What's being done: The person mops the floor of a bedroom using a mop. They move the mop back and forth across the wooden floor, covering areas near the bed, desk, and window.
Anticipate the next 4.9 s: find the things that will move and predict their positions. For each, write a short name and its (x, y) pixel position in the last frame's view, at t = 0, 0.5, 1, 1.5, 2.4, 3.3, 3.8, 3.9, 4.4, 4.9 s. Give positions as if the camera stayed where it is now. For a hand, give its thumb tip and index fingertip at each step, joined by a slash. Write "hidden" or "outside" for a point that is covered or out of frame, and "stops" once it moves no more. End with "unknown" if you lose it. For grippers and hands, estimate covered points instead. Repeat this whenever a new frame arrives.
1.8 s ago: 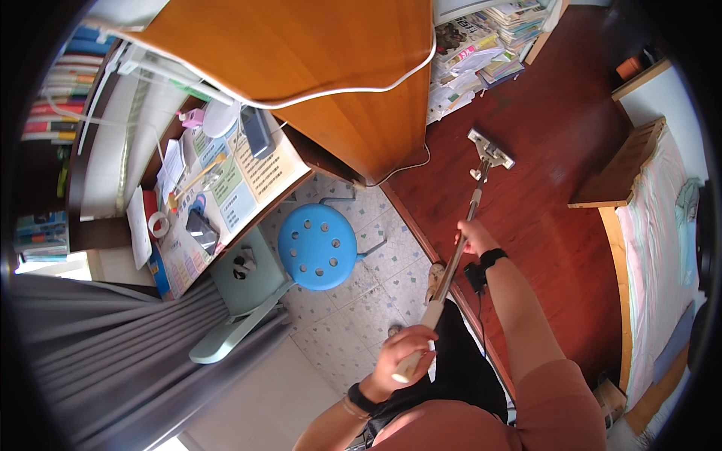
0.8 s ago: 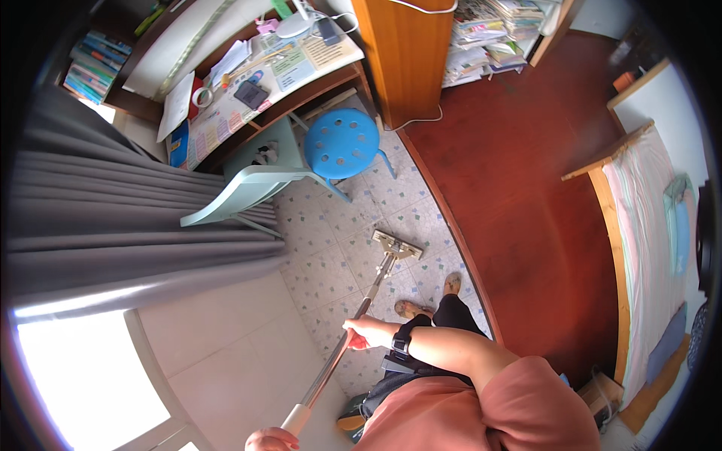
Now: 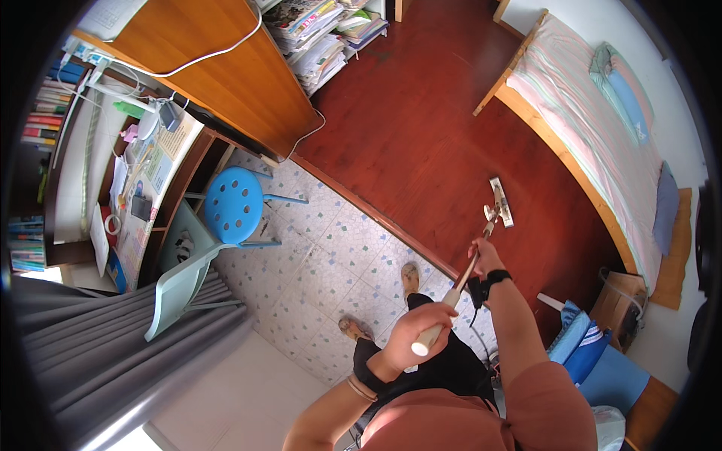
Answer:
sponge mop with metal pole: (473, 263) (301, 347) (315, 368) (488, 362) (320, 239) (408, 366) (287, 283) (282, 280) (384, 366) (392, 385)
left hand: (442, 326)/(446, 320) (228, 448)/(225, 445) outside (446, 400)/(458, 392) (136, 192)/(143, 199) (324, 373)/(342, 361) (133, 229)/(141, 231) (130, 228)/(137, 226) (293, 331)/(298, 326) (328, 357)/(330, 351)
right hand: (471, 238)/(472, 241) (288, 349)/(294, 359) (273, 363)/(272, 371) (476, 339)/(470, 340) (281, 218)/(273, 223) (420, 352)/(413, 349) (250, 245)/(246, 251) (247, 246)/(243, 247) (380, 349)/(375, 347) (389, 366)/(383, 361)

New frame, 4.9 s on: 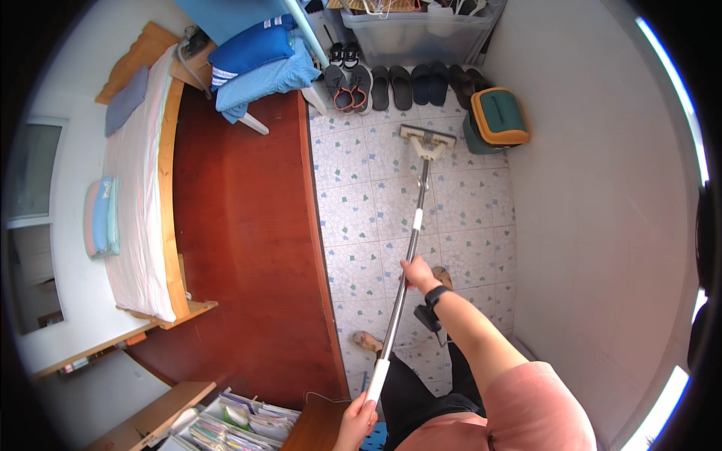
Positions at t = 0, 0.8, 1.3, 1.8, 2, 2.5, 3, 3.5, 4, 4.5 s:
sponge mop with metal pole: (410, 255) (354, 289) (338, 263) (238, 250) (263, 228) (383, 176) (220, 181) (228, 193) (372, 248) (231, 282)
left hand: (373, 401)/(378, 390) (230, 356)/(239, 364) (228, 318)/(237, 314) (119, 297)/(122, 288) (138, 258)/(142, 256) (273, 195)/(286, 197) (128, 215)/(131, 219) (136, 210)/(137, 216) (278, 263)/(276, 271) (132, 273)/(132, 276)
right hand: (402, 261)/(406, 267) (343, 289)/(340, 295) (357, 248)/(356, 256) (201, 258)/(207, 262) (235, 233)/(234, 235) (377, 182)/(379, 190) (193, 189)/(203, 197) (199, 195)/(202, 199) (363, 245)/(371, 248) (181, 271)/(176, 278)

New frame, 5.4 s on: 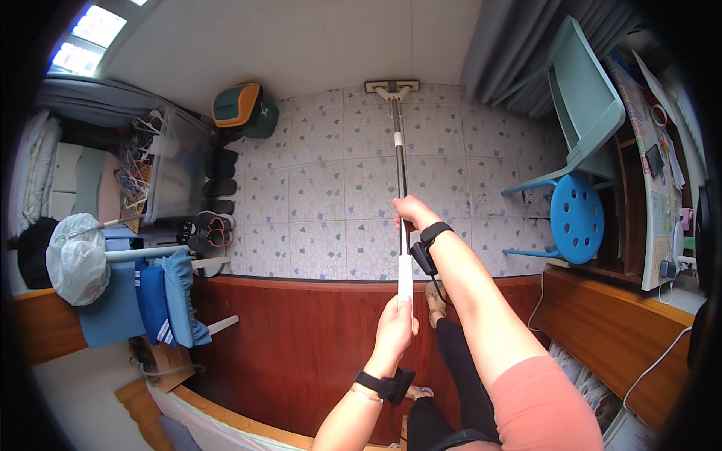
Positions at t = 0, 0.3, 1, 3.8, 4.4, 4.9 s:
sponge mop with metal pole: (402, 187) (404, 270) (413, 375) (354, 354) (354, 380) (299, 228)
left hand: (403, 302)/(412, 311) (386, 398)/(391, 401) outside (353, 449)/outside outside (309, 311)/(309, 296)
right hand: (394, 205)/(395, 215) (389, 297)/(397, 300) (393, 422)/(397, 420) (360, 375)/(363, 375) (357, 418)/(362, 412) (343, 230)/(363, 217)

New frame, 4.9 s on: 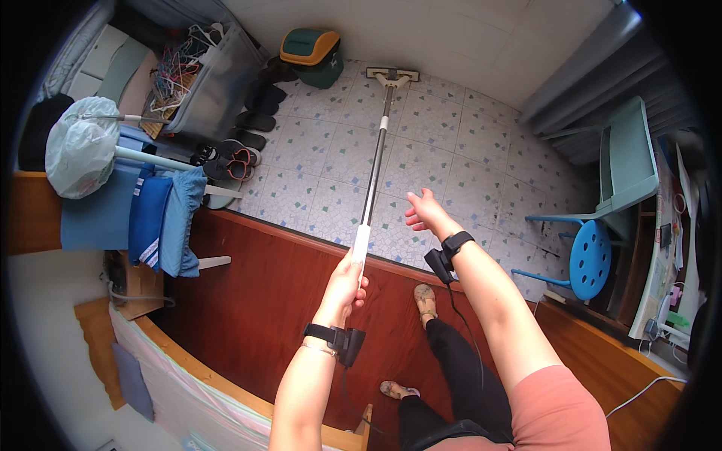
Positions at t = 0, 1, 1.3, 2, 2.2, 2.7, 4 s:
sponge mop with metal pole: (375, 175) (375, 397) (425, 328) (498, 277) (471, 344) (431, 407) (470, 376)
left hand: (358, 262)/(357, 248) outside (371, 445)/(368, 428) (461, 382)/(456, 364) (413, 449)/(412, 434) outside outside
right hand: (408, 194)/(424, 190) (357, 415)/(357, 412) (407, 344)/(409, 339) (465, 311)/(485, 289) (429, 381)/(447, 367) (398, 449)/(397, 450) (439, 410)/(445, 406)

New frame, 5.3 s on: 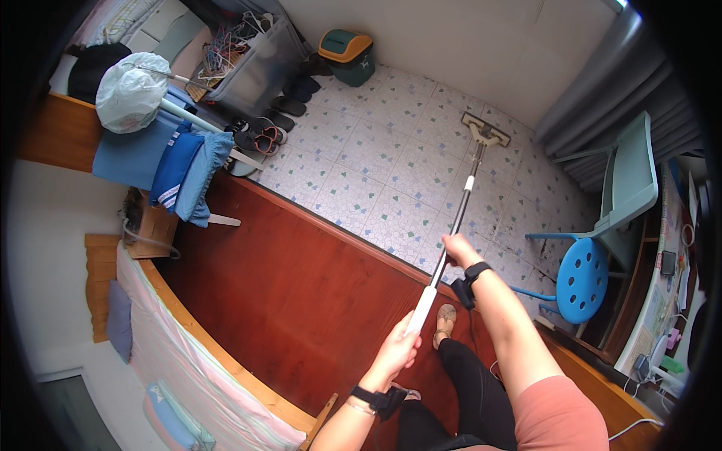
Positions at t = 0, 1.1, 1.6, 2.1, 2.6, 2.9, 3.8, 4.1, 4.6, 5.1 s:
sponge mop with metal pole: (457, 223) (296, 282) (285, 154) (207, 268) (164, 347) (150, 336) (225, 336) (282, 354) (222, 322) (178, 305)
left hand: (416, 331)/(415, 312) (261, 387)/(269, 379) (246, 219)/(255, 216) (175, 344)/(184, 337) (153, 422)/(160, 416) (153, 383)/(158, 377) (259, 363)/(261, 358) (327, 409)/(334, 400) (249, 340)/(251, 339) (193, 308)/(192, 299)
right hand: (443, 235)/(443, 247) (295, 310)/(300, 311) (304, 164)/(305, 171) (220, 284)/(225, 289) (177, 372)/(181, 378) (164, 349)/(168, 348) (257, 399)/(263, 403) (348, 446)/(350, 444) (250, 366)/(263, 363) (195, 320)/(204, 316)

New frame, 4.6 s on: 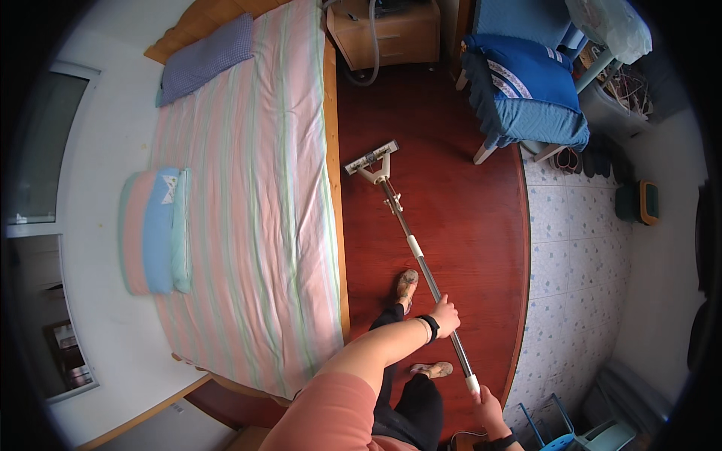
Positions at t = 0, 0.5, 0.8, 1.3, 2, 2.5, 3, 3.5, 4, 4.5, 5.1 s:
sponge mop with metal pole: (425, 271) (391, 183) (439, 265) (464, 360) (443, 145) (471, 304) (460, 362) (453, 200) (480, 248) (489, 408) (538, 339)
left hand: (446, 328)/(445, 326) (395, 203)/(401, 190) (455, 311)/(455, 310) (460, 430)/(462, 426) (405, 241)/(405, 218) (460, 339)/(480, 327) (455, 411)/(455, 408) (409, 264)/(411, 250) (419, 316)/(418, 309) (469, 443)/(476, 441) (528, 363)/(525, 361)
right hand: (473, 391)/(478, 391) (429, 258)/(434, 258) (473, 391)/(477, 385) outside (473, 216)/(470, 223) (473, 425)/(470, 422) outside (475, 293)/(473, 298) (502, 360)/(508, 356) outside outside/(514, 447)

